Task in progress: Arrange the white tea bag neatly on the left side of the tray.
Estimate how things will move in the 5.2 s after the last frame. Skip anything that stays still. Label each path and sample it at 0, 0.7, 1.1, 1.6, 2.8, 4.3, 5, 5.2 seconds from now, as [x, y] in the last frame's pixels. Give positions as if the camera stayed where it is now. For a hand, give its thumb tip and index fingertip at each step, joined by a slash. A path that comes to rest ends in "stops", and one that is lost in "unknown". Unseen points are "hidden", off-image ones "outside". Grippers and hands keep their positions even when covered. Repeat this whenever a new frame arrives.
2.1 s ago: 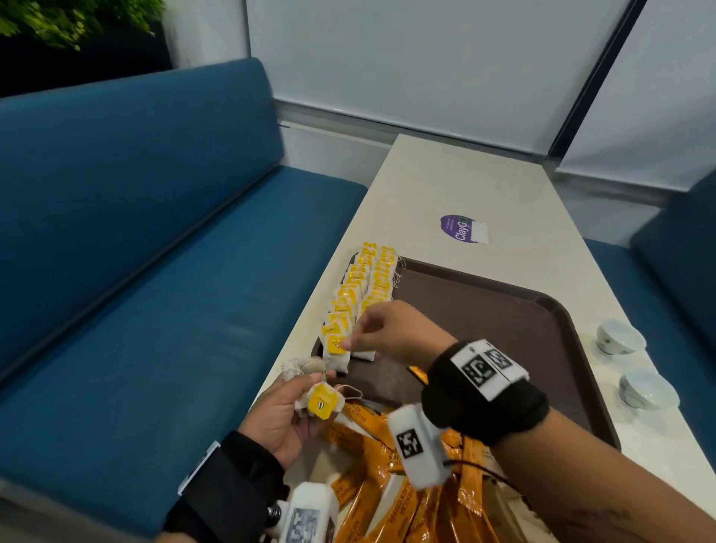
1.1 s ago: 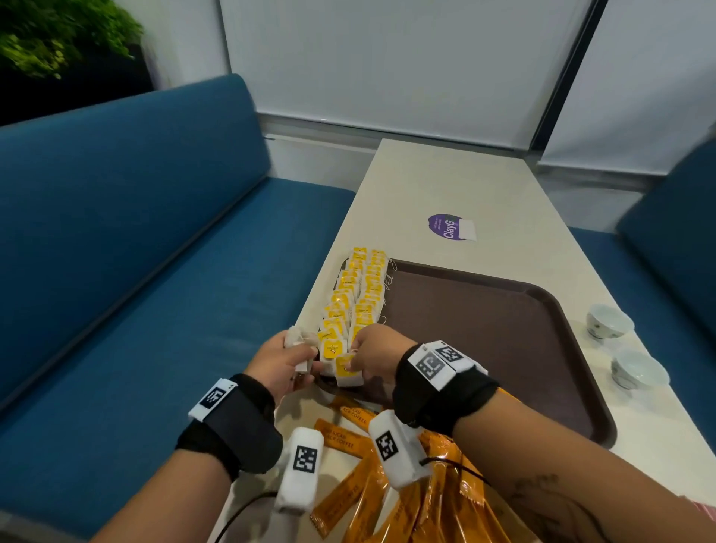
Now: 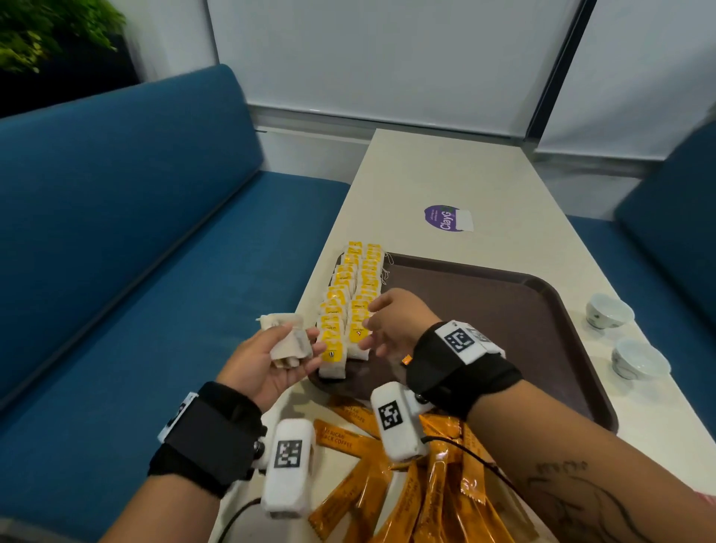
bunch of white tea bags: [286, 339] [345, 394] [343, 388] [343, 392] [342, 361] [336, 373] [330, 356] [328, 355]
white tea bag with yellow tag: hidden hidden [345, 406] [387, 346] [358, 341] hidden hidden hidden
white tea bag with yellow tag: hidden hidden hidden [333, 398] [338, 391] [358, 355] [366, 355] [359, 367]
left hand: [291, 323]/[309, 324] [341, 354]/[378, 363] [335, 362]/[372, 361] [348, 364]/[360, 361] [325, 345]/[365, 343] [328, 386]/[337, 356] [321, 345]/[318, 323] [334, 354]/[333, 328]
right hand: [374, 321]/[367, 312] [336, 404]/[350, 371] [340, 401]/[342, 396] [394, 332]/[392, 338] [343, 392]/[365, 376] [360, 338]/[368, 332] [371, 346]/[371, 354] [364, 360]/[367, 363]

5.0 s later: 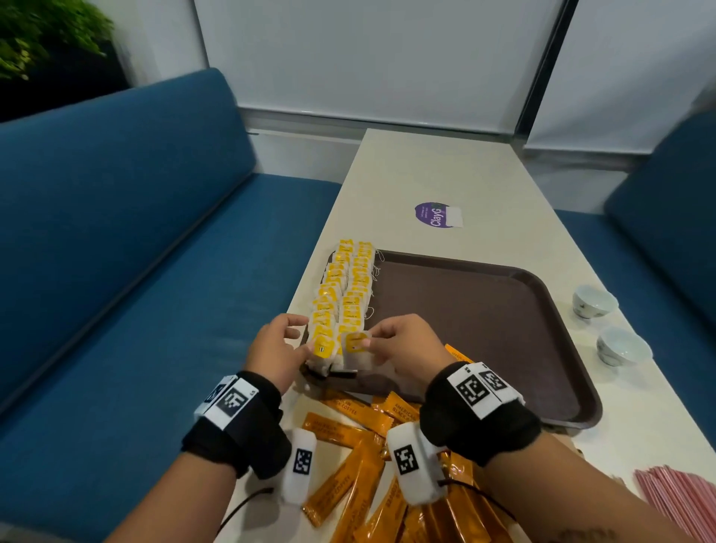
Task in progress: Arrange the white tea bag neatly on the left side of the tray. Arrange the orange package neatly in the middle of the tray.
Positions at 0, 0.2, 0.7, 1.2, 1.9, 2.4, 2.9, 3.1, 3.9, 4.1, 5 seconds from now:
white tea bag with yellow tag: [356, 348] [351, 362] [342, 361] [333, 348] stops
orange stick packet: [459, 355] [459, 355] [459, 355] [459, 355] [449, 373] [428, 360] [487, 468] hidden hidden hidden hidden
orange stick packet: [425, 373] [425, 373] [425, 373] [425, 373] [422, 371] [407, 371] [439, 446] hidden hidden hidden hidden
bunch of orange stick packets: [375, 470] [375, 470] [375, 470] [375, 470] [375, 470] outside outside outside outside [463, 539] [580, 414]
left hand: [312, 340]/[309, 319] [326, 349]/[324, 324] [312, 344]/[310, 332] [364, 386]/[357, 362] [378, 436]/[374, 396] [398, 525]/[368, 409] outside/[396, 433] outside/[399, 422] [361, 506]/[365, 436] [360, 489]/[358, 448] [434, 344]/[412, 354]
right hand: [361, 339]/[361, 347] [355, 354]/[358, 356] [347, 356]/[351, 363] [459, 349]/[464, 337] [434, 371]/[441, 354] [422, 379]/[427, 357] [463, 459]/[456, 455] outside/[441, 536] outside/[408, 513] outside/[409, 513] [426, 386]/[441, 395]

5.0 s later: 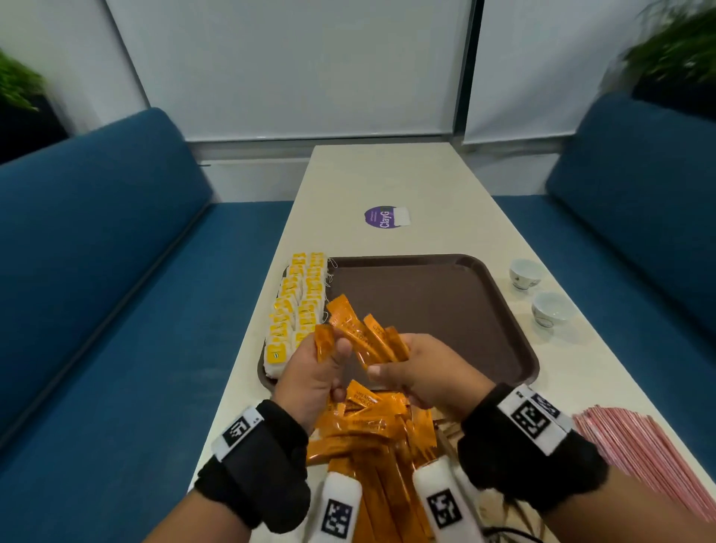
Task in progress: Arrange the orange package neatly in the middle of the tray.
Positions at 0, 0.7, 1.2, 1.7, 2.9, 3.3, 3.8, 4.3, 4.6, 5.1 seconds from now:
bunch of orange stick packets: [358, 336] [325, 358] [333, 356] [305, 339] [316, 374] [317, 372] [326, 367] [316, 375] stops
orange stick packet: hidden hidden [368, 350] [350, 291] [350, 261] [351, 266] [351, 264] [341, 267] [359, 272] [341, 264]
left hand: [358, 328]/[352, 343] [328, 327]/[349, 337] [356, 338]/[353, 348] [320, 302]/[324, 311] [324, 332]/[332, 328] [323, 331]/[330, 328] [334, 332]/[333, 329] [322, 338]/[323, 334] [321, 337]/[321, 334] [316, 341]/[317, 339]
right hand: [366, 370]/[378, 374] [355, 367]/[345, 370] [355, 341]/[353, 363] [382, 295]/[383, 295] [367, 256]/[368, 255] [374, 259]/[375, 259] [378, 269]/[375, 268] [352, 272]/[356, 272] [363, 281]/[370, 273] [356, 250]/[354, 253]

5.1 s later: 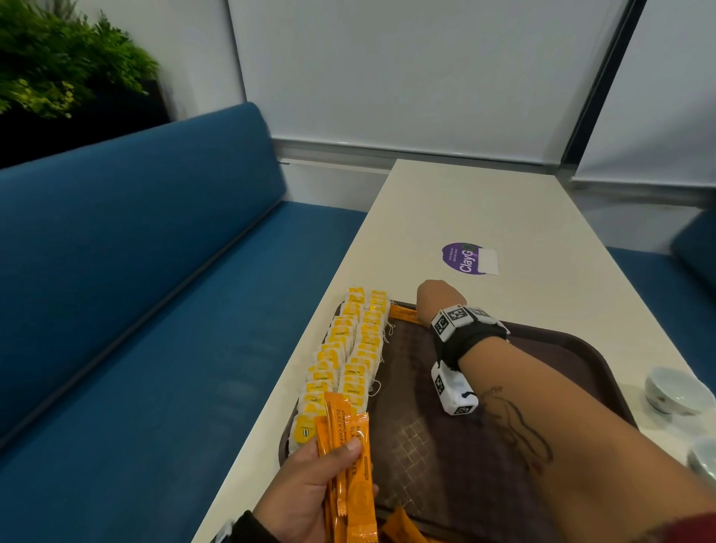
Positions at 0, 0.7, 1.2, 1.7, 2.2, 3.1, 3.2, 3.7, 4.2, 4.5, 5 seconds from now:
bunch of orange stick packets: [347, 467] [356, 467] [360, 472] [353, 467] [349, 466] [345, 436] [347, 439] [338, 467] [333, 455] [334, 456] [339, 457]
orange stick packet: [407, 315] [419, 325] [414, 322] [416, 314] stops
orange stick packet: hidden hidden hidden hidden hidden [380, 442] [383, 443] [435, 317] [414, 318] stops
left hand: [360, 438]/[362, 432] [373, 438]/[374, 425] [376, 448]/[372, 439] [368, 444]/[364, 435] [364, 447]/[358, 434] [376, 411]/[376, 390] [377, 411]/[375, 394] [352, 419]/[365, 423] [349, 423]/[362, 426] [347, 420]/[362, 425] [354, 418]/[368, 412]
right hand: [428, 299]/[424, 301] [443, 307]/[443, 305] [435, 326]/[436, 323] [443, 312]/[441, 314] [442, 304]/[445, 296] [386, 490]/[396, 471] [389, 495]/[395, 479] [465, 326]/[457, 325] [432, 317]/[440, 321] [432, 324]/[443, 323] [424, 324]/[438, 321]

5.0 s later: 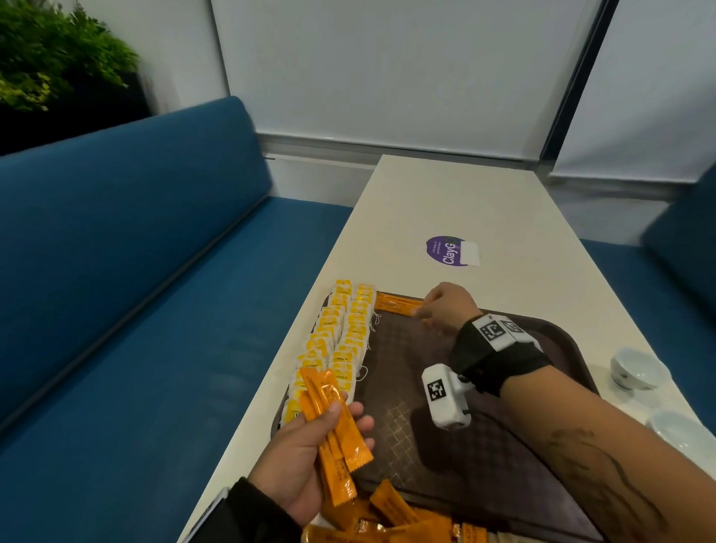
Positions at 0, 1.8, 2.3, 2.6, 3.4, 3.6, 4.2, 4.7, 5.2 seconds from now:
bunch of orange stick packets: [328, 437] hidden [320, 445] [329, 450] [333, 464] [326, 438] [334, 443] [319, 458] [317, 462]
orange stick packet: [346, 423] hidden [399, 314] stops
orange stick packet: hidden hidden [324, 420] [338, 416] [407, 420] [390, 413] [384, 375] [405, 319] [398, 319]

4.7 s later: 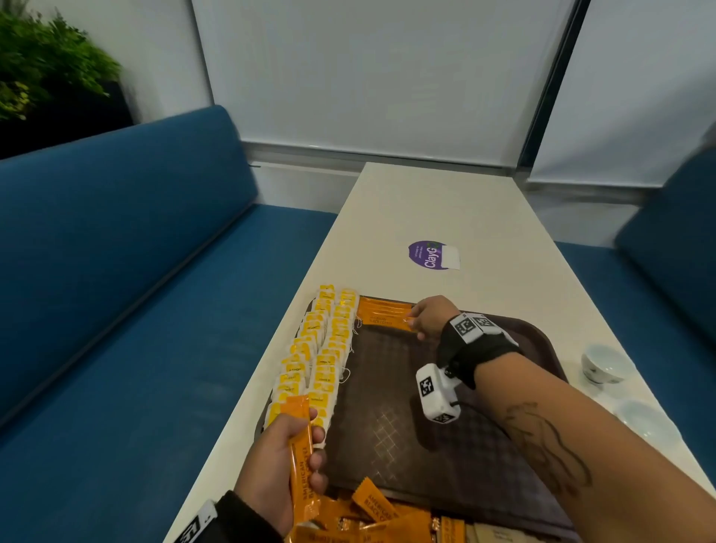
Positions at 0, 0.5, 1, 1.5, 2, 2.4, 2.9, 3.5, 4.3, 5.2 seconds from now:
bunch of orange stick packets: [301, 457] [299, 461] [309, 458] [320, 457] [302, 442] [302, 455] [296, 457] [295, 455] [352, 527] [332, 421]
orange stick packet: hidden hidden [319, 445] [338, 471] [380, 347] [386, 328] [379, 327] [382, 329] [382, 338] [382, 338]
left hand: [308, 412]/[323, 411] [308, 420]/[323, 417] [305, 396]/[327, 406] [361, 420]/[378, 422] [329, 414]/[331, 422] [326, 419]/[330, 430] [324, 426]/[328, 436] [319, 419]/[325, 427] [370, 533]/[380, 535] [359, 413]/[361, 422]
right hand: [415, 320]/[409, 322] [404, 317]/[409, 323] [391, 327]/[398, 325] [339, 435]/[349, 414] [413, 347]/[418, 341] [410, 328]/[410, 327] [402, 323]/[406, 322] [407, 324]/[416, 322] outside [425, 385]/[423, 386]

